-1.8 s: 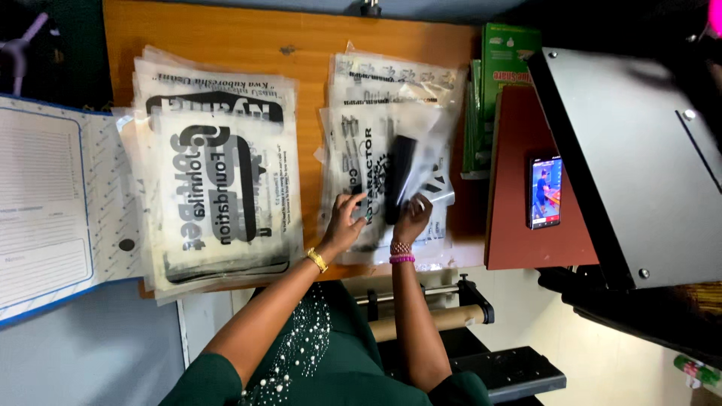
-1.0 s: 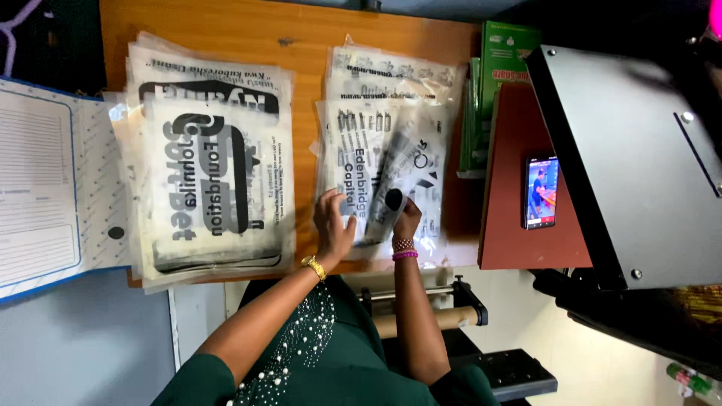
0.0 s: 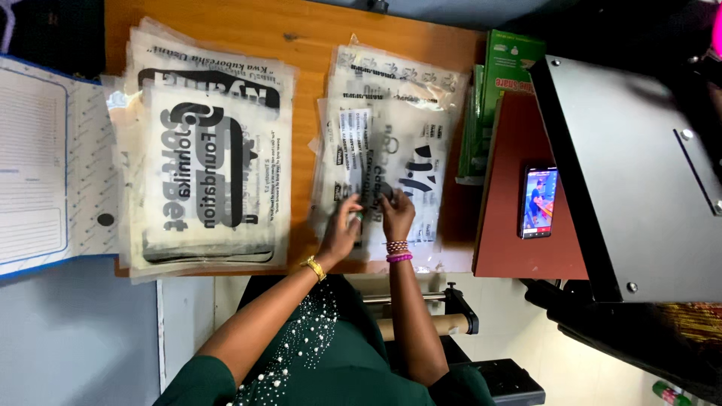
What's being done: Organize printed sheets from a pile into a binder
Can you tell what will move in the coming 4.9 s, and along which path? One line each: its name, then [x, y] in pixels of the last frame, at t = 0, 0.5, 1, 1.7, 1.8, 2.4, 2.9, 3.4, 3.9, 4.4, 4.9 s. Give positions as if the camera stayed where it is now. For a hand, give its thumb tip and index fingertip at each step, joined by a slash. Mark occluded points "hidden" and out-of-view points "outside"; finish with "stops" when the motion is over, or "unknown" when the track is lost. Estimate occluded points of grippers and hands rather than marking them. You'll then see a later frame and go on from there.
translucent sheets with rows of small logos: [386, 175] [390, 177] [388, 173] [393, 171] [394, 173] [428, 182] [339, 182] [251, 190] [217, 178] [201, 179] [201, 182]
left hand: [354, 218]/[356, 196] [354, 218]/[357, 194] [362, 221]/[354, 198] [373, 224]/[371, 192] [386, 236]/[387, 203] [383, 253]/[380, 220] [339, 215]/[356, 223] [225, 206]/[208, 186] [123, 185]/[89, 163] [215, 217]/[201, 180] [238, 214]/[220, 181]
right hand: [375, 196]/[383, 193] [381, 201]/[397, 181] [379, 197]/[388, 185] [385, 197]/[390, 186] [389, 194]/[389, 184] [410, 210]/[427, 200] [356, 262]/[356, 235] [317, 221]/[321, 210] [275, 199]/[283, 192] [272, 200]/[290, 180] [283, 211]/[296, 195]

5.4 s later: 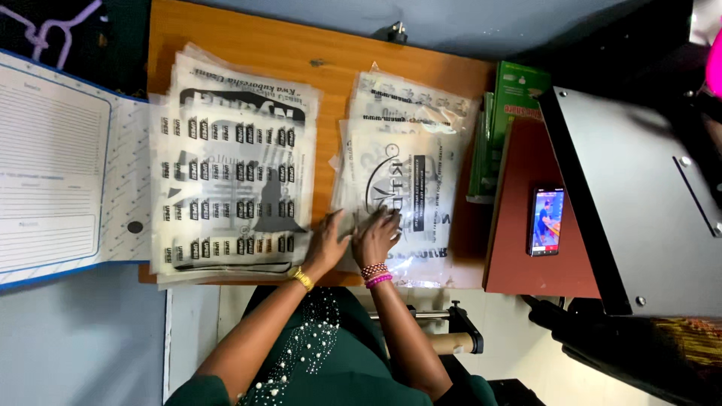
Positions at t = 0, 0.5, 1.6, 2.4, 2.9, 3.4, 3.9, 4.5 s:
translucent sheets with KTDA logo: [400, 192] [400, 192] [452, 202] [415, 206] [416, 207] [414, 207] [418, 197] [408, 199]
left hand: [347, 237]/[343, 209] [350, 235]/[349, 210] [359, 227]/[344, 198] [355, 218]/[360, 210] [361, 223]/[363, 213] [353, 227]/[353, 220] [351, 219]/[345, 206] [356, 222]/[359, 207]
right hand: [354, 231]/[384, 212] [354, 238]/[382, 210] [442, 240]/[471, 222] [358, 235]/[382, 211] [361, 230]/[382, 211] [391, 238]/[387, 232] [427, 241]/[427, 223] [393, 239]/[390, 221]

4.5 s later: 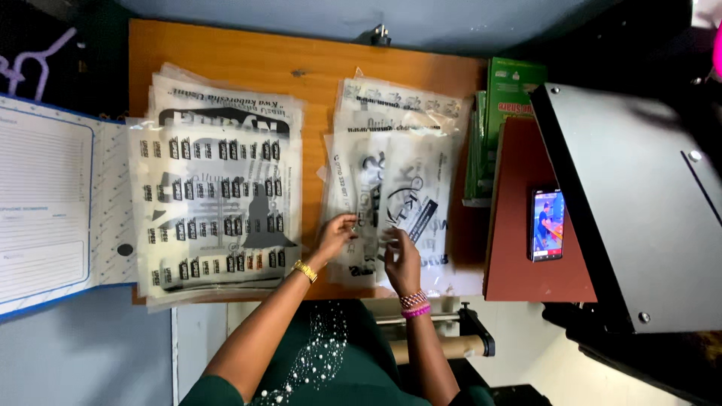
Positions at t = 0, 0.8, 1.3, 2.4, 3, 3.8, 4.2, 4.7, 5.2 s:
translucent sheets with KTDA logo: [400, 209] [414, 213] [413, 212] [379, 213] [382, 223] [403, 227] [342, 233] [367, 236] [369, 247]
left hand: [352, 232]/[355, 216] [359, 235]/[361, 229] [360, 232]/[360, 226] [380, 230]/[362, 216] [359, 245]/[362, 237] [341, 258]/[334, 231] [331, 252]/[334, 236] [325, 249]/[326, 235] [327, 260]/[329, 237]
right hand: [388, 249]/[384, 231] [364, 250]/[381, 232] [396, 246]/[392, 234] [385, 266]/[375, 252] [401, 271]/[405, 242] [420, 267]/[412, 242] [346, 282]/[325, 251] [344, 279]/[354, 249] [409, 249]/[421, 243]

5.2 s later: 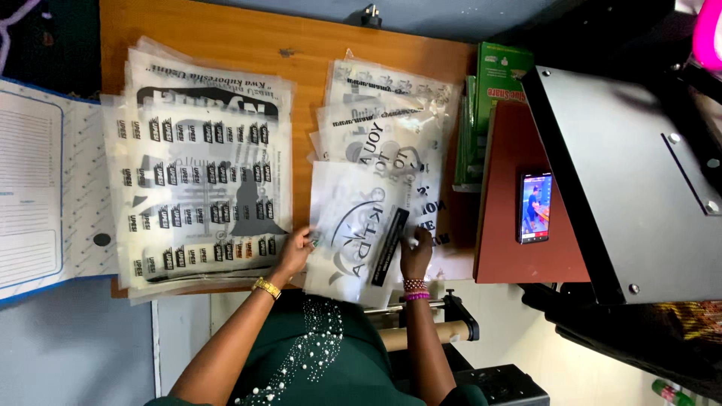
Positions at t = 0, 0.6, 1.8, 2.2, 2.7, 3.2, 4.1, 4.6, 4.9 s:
translucent sheets with KTDA logo: [359, 233] [352, 241] [214, 198] [223, 198] stops
translucent sheets reading 'You are never too old': [390, 175] [390, 175] [390, 175] [390, 175] [390, 175] [402, 187] [400, 203] [405, 201] [406, 197]
left hand: [316, 247]/[318, 224] [326, 243]/[318, 223] [221, 213]/[199, 176] [242, 216]/[210, 182] [314, 216]/[309, 199] [330, 228]/[329, 213] [350, 251]/[343, 237] [377, 268]/[368, 258] [371, 259]/[372, 254]
right hand: [399, 234]/[411, 228] [387, 252]/[393, 252] [381, 249]/[383, 248] [381, 250]/[384, 248] [347, 239]/[368, 208] [406, 226]/[404, 215] [388, 255]/[390, 231] [388, 257]/[382, 232] [382, 271]/[389, 241]

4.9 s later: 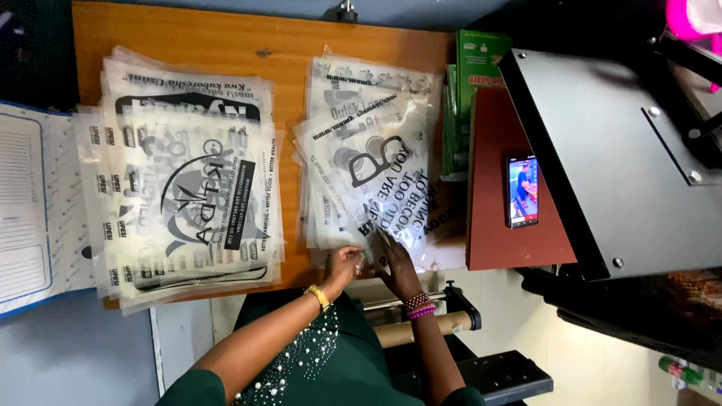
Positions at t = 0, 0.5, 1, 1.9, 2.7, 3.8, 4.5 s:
translucent sheets reading 'You are never too old': [381, 188] [373, 189] [371, 190] [370, 190] [389, 177] [361, 208] [343, 194]
left hand: [362, 256]/[364, 251] [333, 246]/[335, 241] [324, 234]/[316, 220] [314, 216]/[319, 215] [334, 198]/[314, 165] [307, 204]/[302, 192] [263, 208]/[271, 207]
right hand: [374, 267]/[379, 237] [358, 246]/[358, 241] [361, 235]/[361, 233] [364, 264]/[363, 237] [419, 249]/[439, 226] [440, 266]/[438, 252] [343, 260]/[328, 259]

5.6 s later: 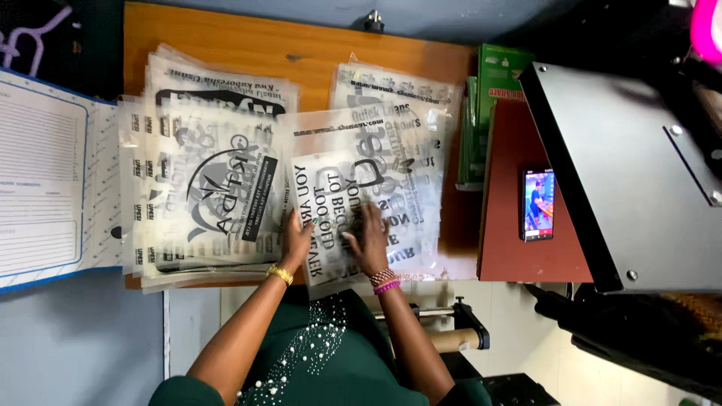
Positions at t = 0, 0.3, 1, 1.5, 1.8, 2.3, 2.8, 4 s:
translucent sheets reading 'You are never too old': [352, 201] [276, 187] [232, 187] [236, 189] [236, 192] [228, 191] [230, 192] [225, 199]
translucent sheet with Capital Limited logo: [377, 180] [377, 180] [377, 180] [377, 180] [377, 180] [377, 180] [377, 180] [404, 190]
left hand: [314, 220]/[304, 204] [235, 200]/[226, 187] [179, 200]/[155, 160] [211, 215]/[205, 179] [207, 210]/[202, 176] [215, 214]/[210, 176] [221, 215]/[217, 176] [365, 238]/[360, 214]
right hand: [344, 234]/[362, 203] [374, 222]/[395, 202] [272, 234]/[292, 197] [280, 219]/[305, 193] [288, 218]/[313, 199] [288, 199]/[300, 188] [306, 198]/[310, 187] [389, 226]/[389, 228]

